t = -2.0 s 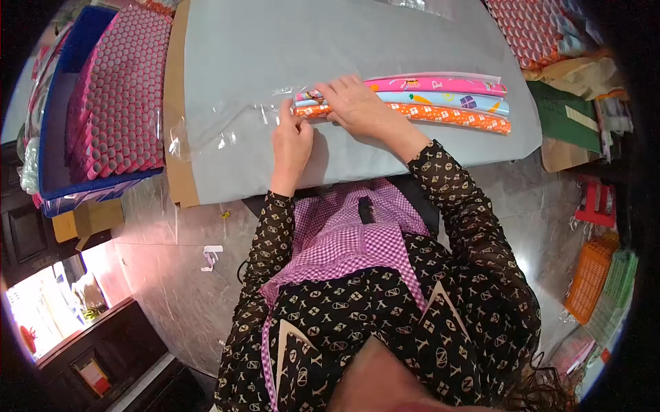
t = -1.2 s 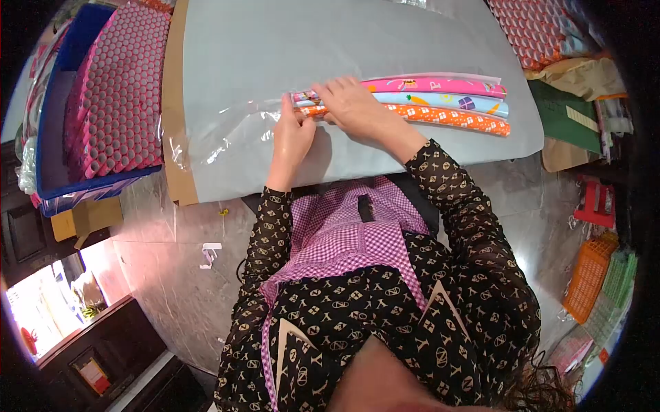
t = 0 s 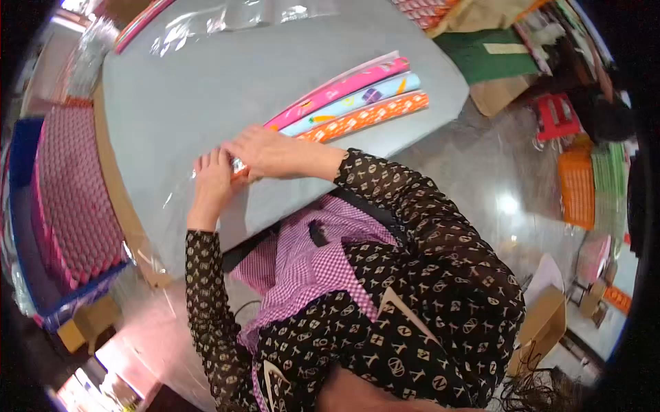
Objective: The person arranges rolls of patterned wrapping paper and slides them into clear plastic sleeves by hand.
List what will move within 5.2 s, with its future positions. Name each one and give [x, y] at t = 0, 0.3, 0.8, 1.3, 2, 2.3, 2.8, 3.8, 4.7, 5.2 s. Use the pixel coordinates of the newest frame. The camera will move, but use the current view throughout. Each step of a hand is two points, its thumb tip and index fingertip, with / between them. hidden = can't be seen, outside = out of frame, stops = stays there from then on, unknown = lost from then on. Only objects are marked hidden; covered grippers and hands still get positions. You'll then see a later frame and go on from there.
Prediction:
bunch of three wrapping paper rolls (pink, blue, orange): [322, 114] [328, 114] [314, 122] [321, 128] [326, 124] [308, 121] [295, 123] [304, 127] [251, 139] [232, 146]
clear plastic sleeve: [177, 203] [183, 196] [180, 202] [197, 201] [218, 182] [226, 165] [219, 167] [231, 151] [203, 160] [203, 159]
left hand: [247, 177]/[229, 152] [247, 180]/[229, 149] [253, 176]/[232, 146] [278, 175]/[260, 143] [315, 156]/[298, 123] [324, 146]/[307, 115] [334, 142]/[316, 104] [298, 162]/[277, 115] [309, 153]/[288, 114] [311, 148]/[291, 119]
right hand: [249, 177]/[229, 146] [325, 155]/[293, 111] [356, 121]/[337, 90] [372, 128]/[354, 93] [369, 128]/[353, 93] [352, 129]/[336, 95] [336, 128]/[318, 99] [386, 136]/[375, 92] [352, 132]/[343, 95] [327, 138]/[320, 101]

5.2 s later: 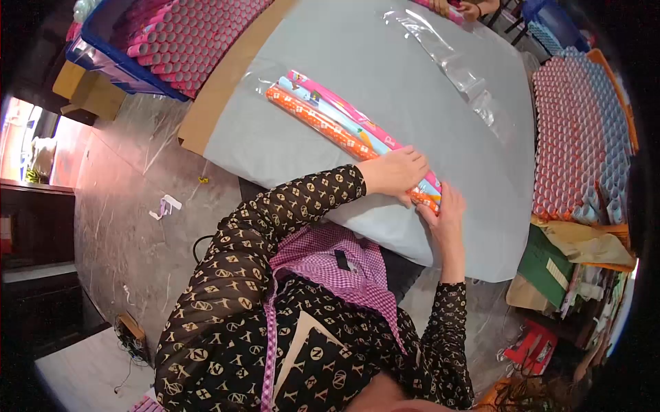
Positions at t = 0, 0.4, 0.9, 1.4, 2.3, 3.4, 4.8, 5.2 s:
bunch of three wrapping paper rolls (pink, blue, orange): [363, 134] [362, 137] [366, 145] [368, 147] [363, 142] [343, 127] [351, 132] [343, 124]
clear plastic sleeve: [337, 115] [338, 120] [345, 128] [349, 128] [343, 125] [326, 113] [344, 127] [338, 120]
left hand: [405, 201]/[419, 170] [405, 206]/[422, 172] [402, 214]/[430, 170] [386, 202]/[411, 157] [386, 200]/[408, 158] [390, 206]/[412, 168] [376, 192]/[405, 151] [379, 191]/[402, 152]
right hand: [420, 207]/[444, 181] [415, 215]/[440, 181] [422, 225]/[448, 195] [421, 235]/[448, 200] [425, 228]/[448, 199] [408, 209]/[428, 183] [416, 208]/[437, 186] [415, 199]/[429, 180]

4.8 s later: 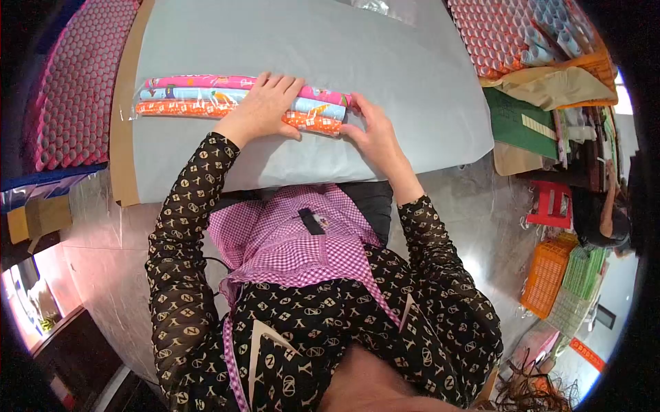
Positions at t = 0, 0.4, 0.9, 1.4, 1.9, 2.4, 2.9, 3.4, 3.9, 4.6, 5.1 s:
bunch of three wrapping paper rolls (pink, blue, orange): [237, 97] [230, 94] [216, 94] [219, 95] [220, 95] [218, 95] [218, 95] [217, 95] [231, 102] [234, 103] [223, 102]
clear plastic sleeve: [229, 97] [224, 94] [213, 94] [219, 95] [223, 96] [227, 95] [228, 95] [229, 96] [248, 104] [260, 105] [245, 104]
left hand: [296, 136]/[301, 81] [299, 133]/[300, 84] [306, 138]/[306, 87] [309, 134]/[307, 93] [314, 139]/[313, 90] [321, 139]/[319, 91] [321, 143]/[319, 91] [319, 139]/[323, 95] [326, 146]/[328, 101] [327, 149]/[331, 84] [325, 149]/[324, 92]
right hand: [344, 128]/[352, 95] [340, 120]/[344, 94] [320, 114]/[321, 96] [327, 109]/[328, 87] [346, 125]/[343, 127] [337, 126]/[332, 130] [347, 127]/[333, 125] [340, 135]/[321, 127] [335, 133]/[335, 138] [384, 117]/[380, 121] [365, 111]/[357, 110]

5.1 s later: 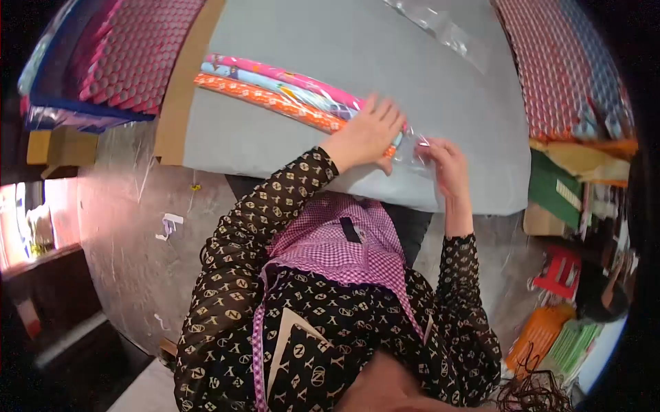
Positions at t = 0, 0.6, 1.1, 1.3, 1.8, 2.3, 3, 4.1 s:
left hand: [386, 169]/[400, 116] [387, 170]/[399, 113] [365, 129]/[362, 85] [334, 109]/[326, 71] [333, 108]/[327, 71] [337, 110]/[334, 78] stops
right hand: [430, 145]/[423, 142] [409, 143]/[405, 147] [419, 136]/[414, 139] [414, 135]/[408, 136] [416, 135]/[409, 132] [415, 130]/[413, 134] [416, 141]/[414, 149] [407, 144]/[406, 150]

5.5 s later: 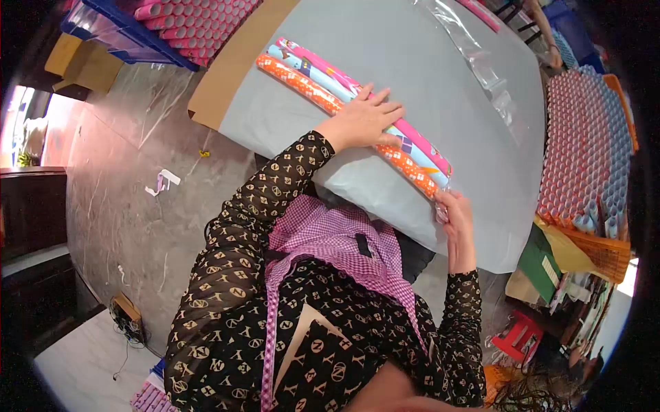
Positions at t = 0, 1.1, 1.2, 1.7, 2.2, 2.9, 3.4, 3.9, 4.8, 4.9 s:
clear plastic sleeve: [377, 122] [381, 130] [382, 131] [379, 124] [378, 128] [385, 135] [379, 132] [383, 132] [375, 131] [375, 129]
right hand: [437, 191]/[438, 197] [435, 188]/[436, 199] [438, 191]/[437, 201] [441, 183]/[441, 190] [439, 182]/[444, 189] [447, 175]/[442, 180] [442, 171]/[442, 176] [441, 186]/[439, 197] [439, 191]/[436, 199] [436, 198]/[436, 207]

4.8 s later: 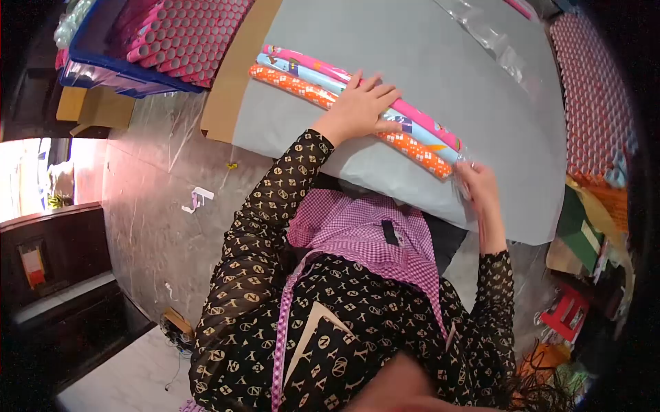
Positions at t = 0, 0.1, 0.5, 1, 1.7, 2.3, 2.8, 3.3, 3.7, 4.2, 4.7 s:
clear plastic sleeve: [379, 113] [378, 111] [378, 111] [377, 112] [401, 125] [395, 121] [384, 117] [385, 117] [386, 117] [381, 117] [391, 125]
left hand: [399, 130]/[398, 92] [399, 129]/[397, 91] [398, 130]/[397, 92] [398, 133]/[396, 93] [396, 133]/[399, 92] [396, 128]/[397, 87] [328, 90]/[319, 66] [272, 61]/[264, 52] [273, 62]/[265, 55] [377, 109]/[367, 78] [376, 108]/[369, 78]
right hand: [457, 164]/[457, 172] [456, 171]/[457, 181] [447, 173]/[448, 180] [446, 167]/[448, 172] [508, 176]/[516, 168] [457, 170]/[465, 149] [458, 173]/[466, 147] [458, 173]/[462, 142] [459, 172]/[462, 142] [458, 174]/[463, 145] [479, 178]/[489, 159]

